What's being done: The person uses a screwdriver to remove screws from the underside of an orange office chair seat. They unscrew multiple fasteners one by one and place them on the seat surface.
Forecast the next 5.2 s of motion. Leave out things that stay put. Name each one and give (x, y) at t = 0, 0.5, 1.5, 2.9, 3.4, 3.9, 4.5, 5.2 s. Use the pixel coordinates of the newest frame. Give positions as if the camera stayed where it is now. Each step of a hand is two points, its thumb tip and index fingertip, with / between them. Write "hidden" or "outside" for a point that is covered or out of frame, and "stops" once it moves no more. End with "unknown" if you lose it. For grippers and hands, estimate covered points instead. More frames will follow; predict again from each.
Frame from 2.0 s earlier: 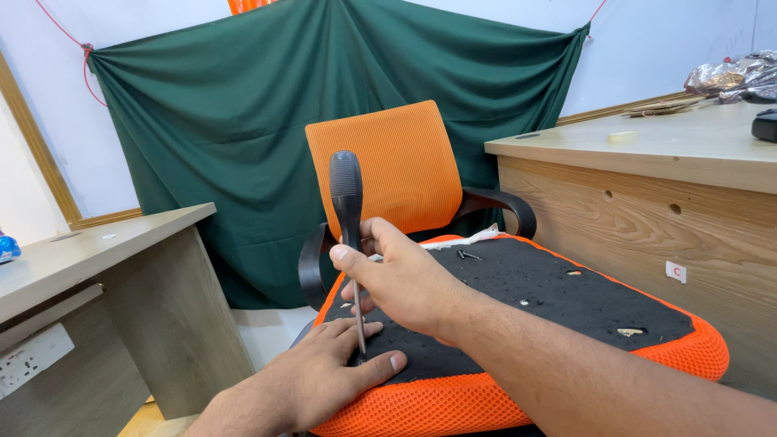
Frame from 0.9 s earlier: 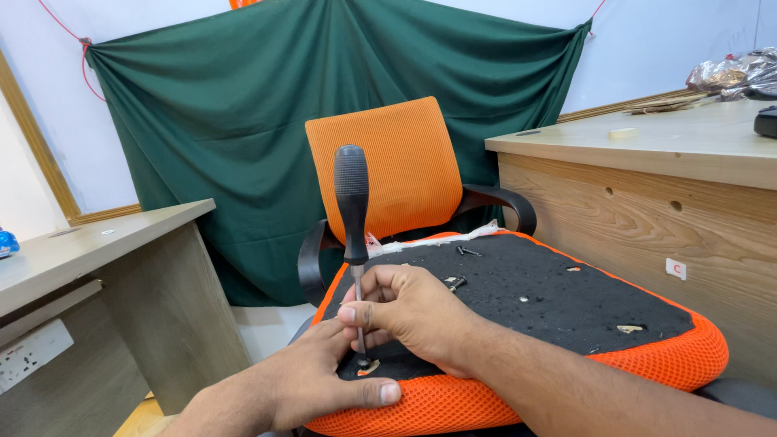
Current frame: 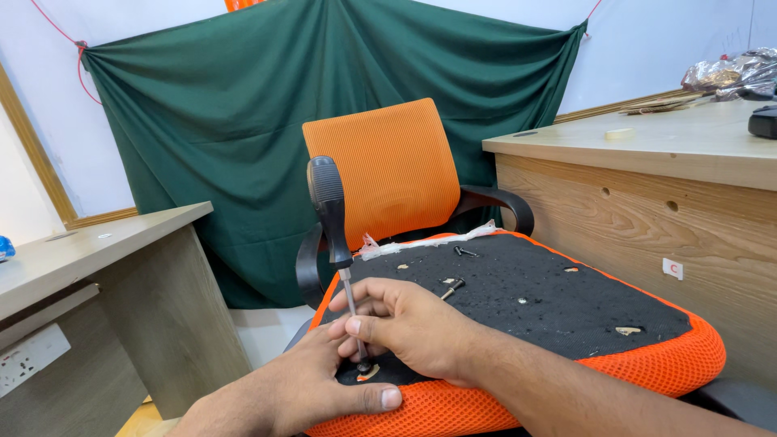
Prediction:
black-handled flathead screwdriver: (341, 259) (371, 258) (358, 256) (364, 259) (352, 261) (352, 259) (350, 261) (360, 260)
left hand: (392, 391)/(366, 348) (397, 393)/(372, 315) (392, 388)/(358, 331) (394, 382)/(366, 335) (397, 384)/(363, 330) (388, 373)/(360, 345) (391, 365)/(363, 345) (376, 355)/(382, 350)
right hand: (348, 320)/(334, 313) (357, 311)/(344, 302) (354, 310)/(343, 300) (355, 312)/(344, 303) (354, 316)/(340, 305) (352, 313)/(342, 312) (350, 314)/(343, 315) (352, 316)/(354, 316)

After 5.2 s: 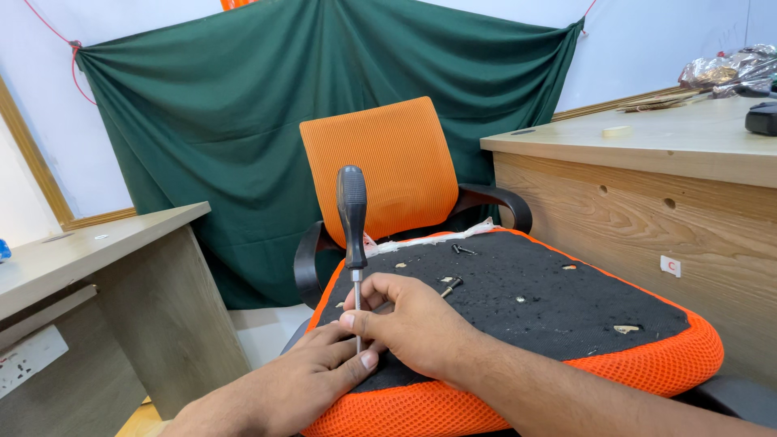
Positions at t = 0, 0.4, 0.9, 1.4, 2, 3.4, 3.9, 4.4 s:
black-handled flathead screwdriver: (356, 261) (344, 261) (354, 257) (360, 254) (360, 257) (358, 254) (370, 257) (423, 239)
left hand: (372, 355)/(379, 350) (368, 356)/(368, 360) (370, 361)/(387, 354) (379, 356)/(394, 348) (375, 356)/(393, 351) (367, 366)/(392, 349) (358, 375)/(383, 356) (364, 370)/(384, 349)
right hand: (348, 317)/(350, 316) (358, 254)/(341, 266) (353, 248)/(342, 264) (360, 247)/(337, 243) (362, 241)/(341, 240) (354, 250)/(341, 254) (363, 250)/(356, 250) (427, 214)/(416, 225)

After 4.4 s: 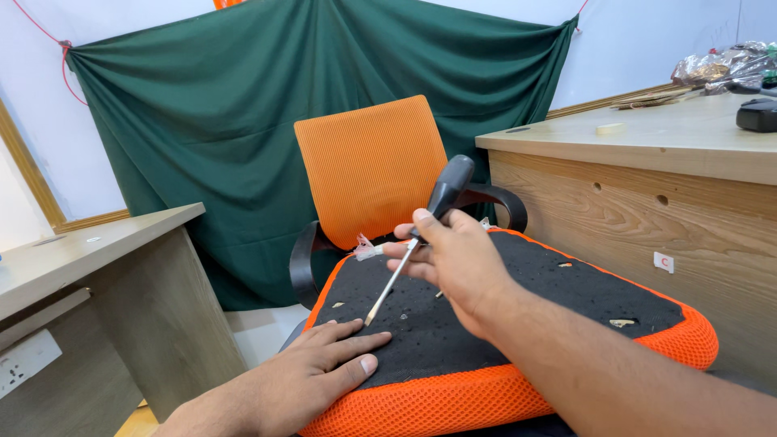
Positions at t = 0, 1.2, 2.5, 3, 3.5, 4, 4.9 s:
black-handled flathead screwdriver: (420, 235) (458, 272) (492, 265) (488, 271) (480, 280) (482, 275) (523, 220)
orange seat cushion with black underside: (503, 310) (503, 310) (426, 338) (410, 340) (410, 340) (410, 340) (379, 336)
black screw: hidden hidden (401, 308) (385, 305) (390, 299) (426, 285) (452, 296)
left hand: (362, 366)/(382, 346) (428, 308)/(426, 301) (388, 313)/(379, 318) (384, 320)/(382, 301) (383, 308)/(363, 286) (419, 297)/(410, 298) (480, 309)/(456, 317)
right hand: (424, 211)/(413, 222) (457, 240)/(445, 264) (487, 230)/(481, 253) (483, 237)/(479, 260) (474, 246)/(476, 273) (476, 239)/(471, 264) (528, 191)/(519, 200)

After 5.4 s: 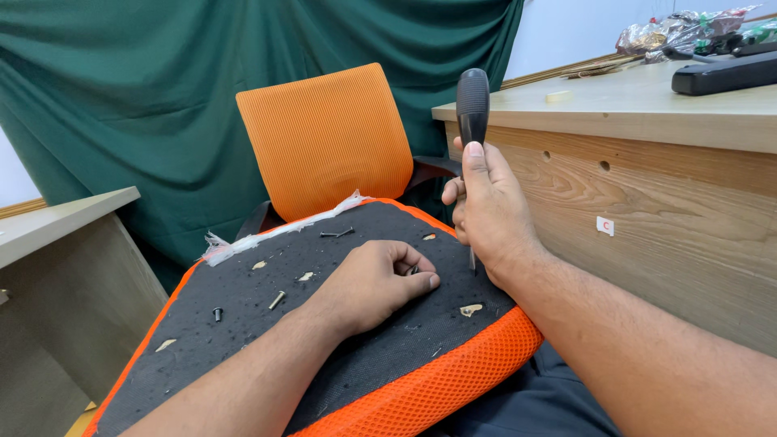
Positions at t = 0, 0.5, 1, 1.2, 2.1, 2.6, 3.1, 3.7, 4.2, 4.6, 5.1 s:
black-handled flathead screwdriver: (474, 170) (460, 178) (475, 182) (473, 185) (461, 163) (447, 169) (461, 169) (467, 167) (468, 167) (460, 155) (465, 143)
black screw: (414, 269) (441, 268) (467, 272) (463, 272) (448, 270) (458, 271) (456, 279) (453, 288) hidden hidden hidden
left hand: (430, 285)/(424, 283) (447, 282)/(448, 281) (481, 292)/(465, 279) (472, 289)/(461, 286) (461, 285)/(452, 272) (465, 291)/(459, 267) (468, 286)/(456, 271) (457, 271)/(452, 270) (456, 283)/(449, 274) (455, 278)/(454, 272) (457, 281)/(452, 283)
right hand: (474, 145)/(452, 143) (461, 166)/(442, 175) (479, 164)/(456, 178) (476, 163)/(453, 177) (462, 149)/(443, 162) (443, 157)/(429, 162) (460, 155)/(441, 163) (468, 152)/(448, 161) (470, 152)/(449, 162) (464, 141)/(439, 143) (475, 122)/(445, 129)

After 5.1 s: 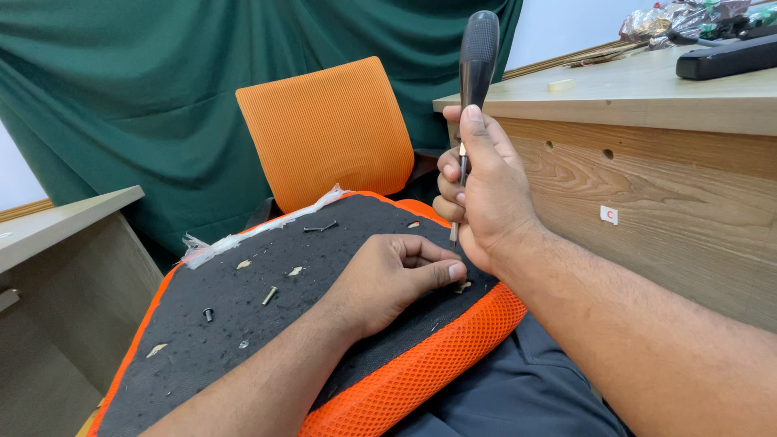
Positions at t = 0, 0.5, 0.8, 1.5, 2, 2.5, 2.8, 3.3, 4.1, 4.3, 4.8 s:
black-handled flathead screwdriver: (466, 131) (424, 148) (439, 143) (419, 154) (439, 149) (447, 141) (445, 145) (431, 147) (438, 146) stops
right hand: (475, 109)/(446, 117) (420, 137)/(401, 143) (435, 128)/(415, 133) (426, 194)/(403, 194) (432, 199)/(430, 199) (440, 199)/(419, 199) (432, 208)/(435, 209) (434, 208)/(427, 210) (432, 208)/(428, 206) (428, 212)/(432, 213) (426, 210)/(428, 214)

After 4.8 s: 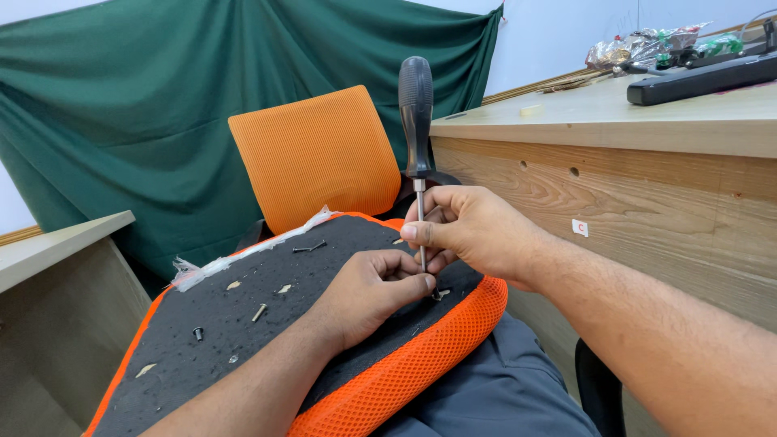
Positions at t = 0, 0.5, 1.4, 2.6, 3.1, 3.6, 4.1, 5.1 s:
black-handled flathead screwdriver: (419, 171) (407, 174) (407, 172) (394, 179) (409, 177) (419, 172) (408, 177) (439, 172)
right hand: (405, 228)/(408, 232) (407, 230)/(397, 232) (411, 218)/(400, 217) (401, 223)/(401, 221) (411, 227)/(409, 222) (421, 217)/(412, 218) (406, 233)/(413, 225) (424, 204)/(418, 209)

